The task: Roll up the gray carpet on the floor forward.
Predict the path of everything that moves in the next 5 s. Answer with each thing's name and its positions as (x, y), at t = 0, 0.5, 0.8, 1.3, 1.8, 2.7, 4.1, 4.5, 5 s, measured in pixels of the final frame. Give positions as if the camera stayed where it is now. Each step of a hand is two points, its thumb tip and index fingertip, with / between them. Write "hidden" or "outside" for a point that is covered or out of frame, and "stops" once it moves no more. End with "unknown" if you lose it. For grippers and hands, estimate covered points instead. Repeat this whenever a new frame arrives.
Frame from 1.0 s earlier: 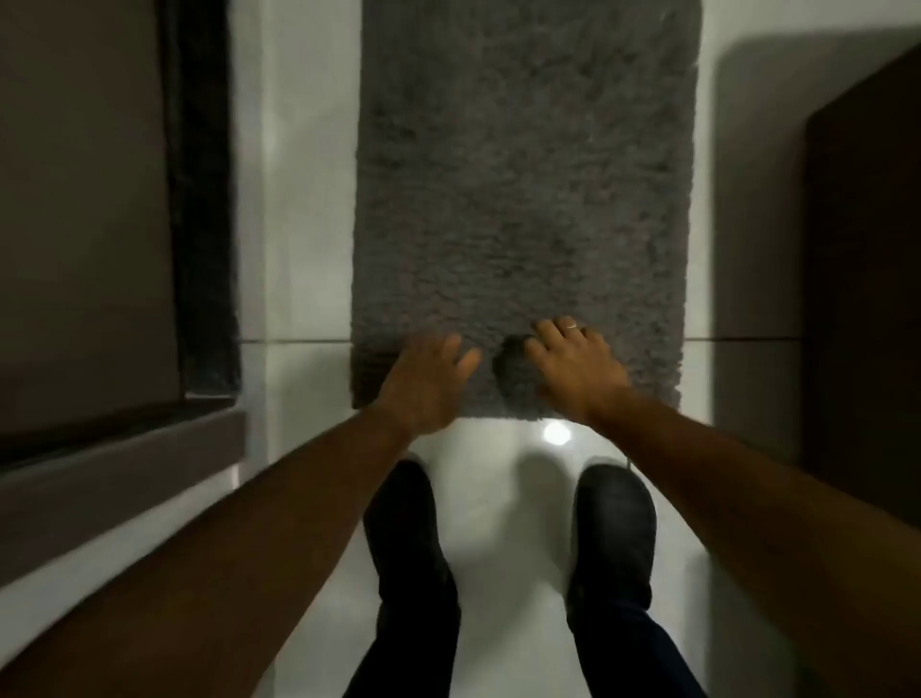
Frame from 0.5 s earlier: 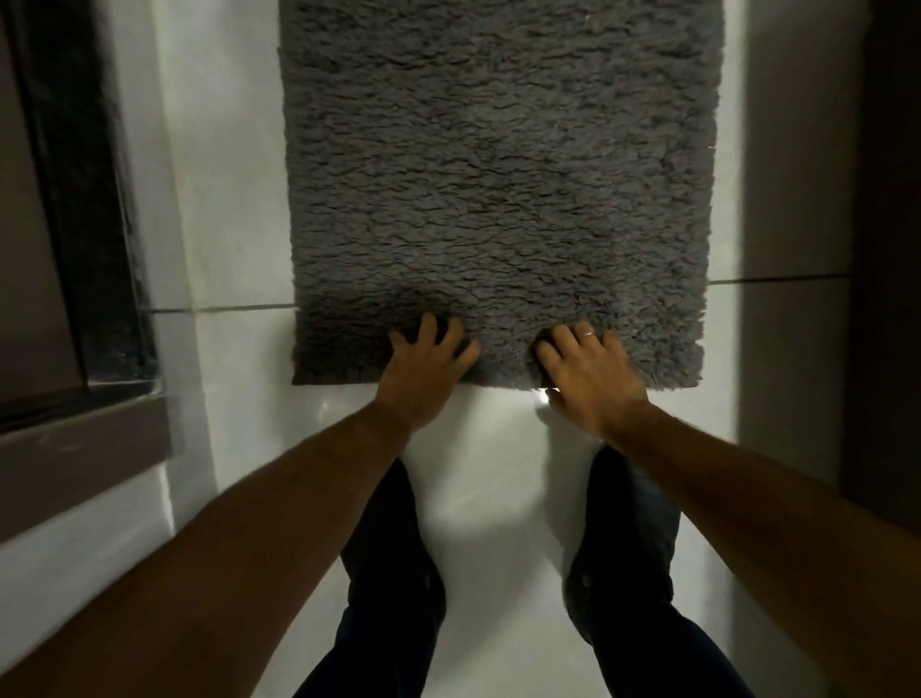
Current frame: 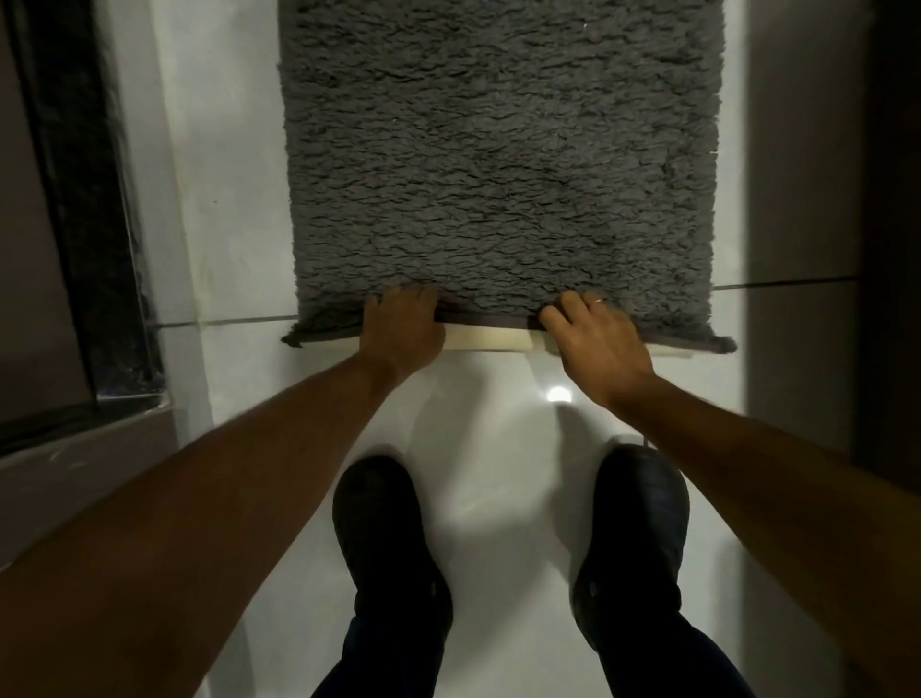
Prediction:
gray shaggy carpet with cream backing: (504, 180) (506, 165) (503, 154) (504, 164) (501, 151) (485, 158) (464, 188) (459, 243) (462, 222)
left hand: (431, 321)/(427, 304) (445, 361)/(439, 314) (434, 327)/(438, 300) (428, 292)/(433, 278) (437, 305)/(433, 273) (453, 326)/(436, 269) (437, 334)/(421, 274) (438, 399)/(424, 324) (433, 341)/(416, 229)
right hand: (572, 341)/(554, 321) (555, 326)/(545, 299) (553, 312)/(549, 304) (541, 308)/(568, 297) (555, 324)/(562, 273) (539, 335)/(548, 275) (530, 345)/(526, 262) (522, 362)/(509, 293) (504, 317)/(521, 195)

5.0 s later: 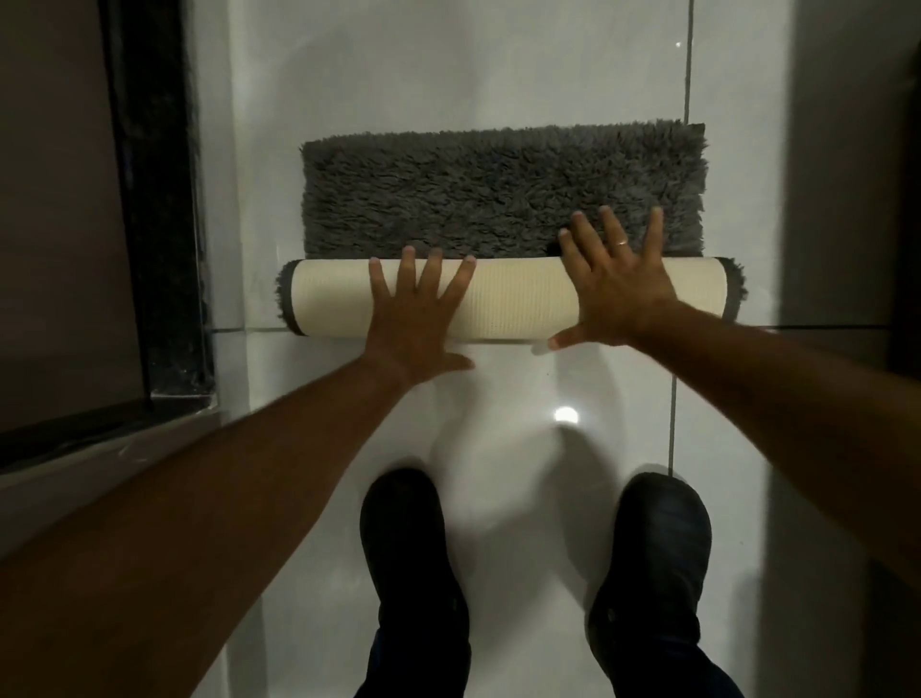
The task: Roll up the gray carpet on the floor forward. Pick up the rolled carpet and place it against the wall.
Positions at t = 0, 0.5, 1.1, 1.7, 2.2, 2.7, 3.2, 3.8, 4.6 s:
gray shaggy carpet with cream backing: (507, 252) (506, 346) (512, 289) (511, 286) (521, 300) outside hidden hidden outside
left hand: (472, 362)/(465, 256) (466, 413)/(462, 332) (482, 337)/(469, 218) (478, 331)/(463, 246) (439, 321)/(413, 262) unknown
right hand: (543, 344)/(566, 230) (550, 428)/(552, 365) (518, 326)/(557, 234) (471, 294)/(497, 248) (475, 322)/(491, 257) outside unknown

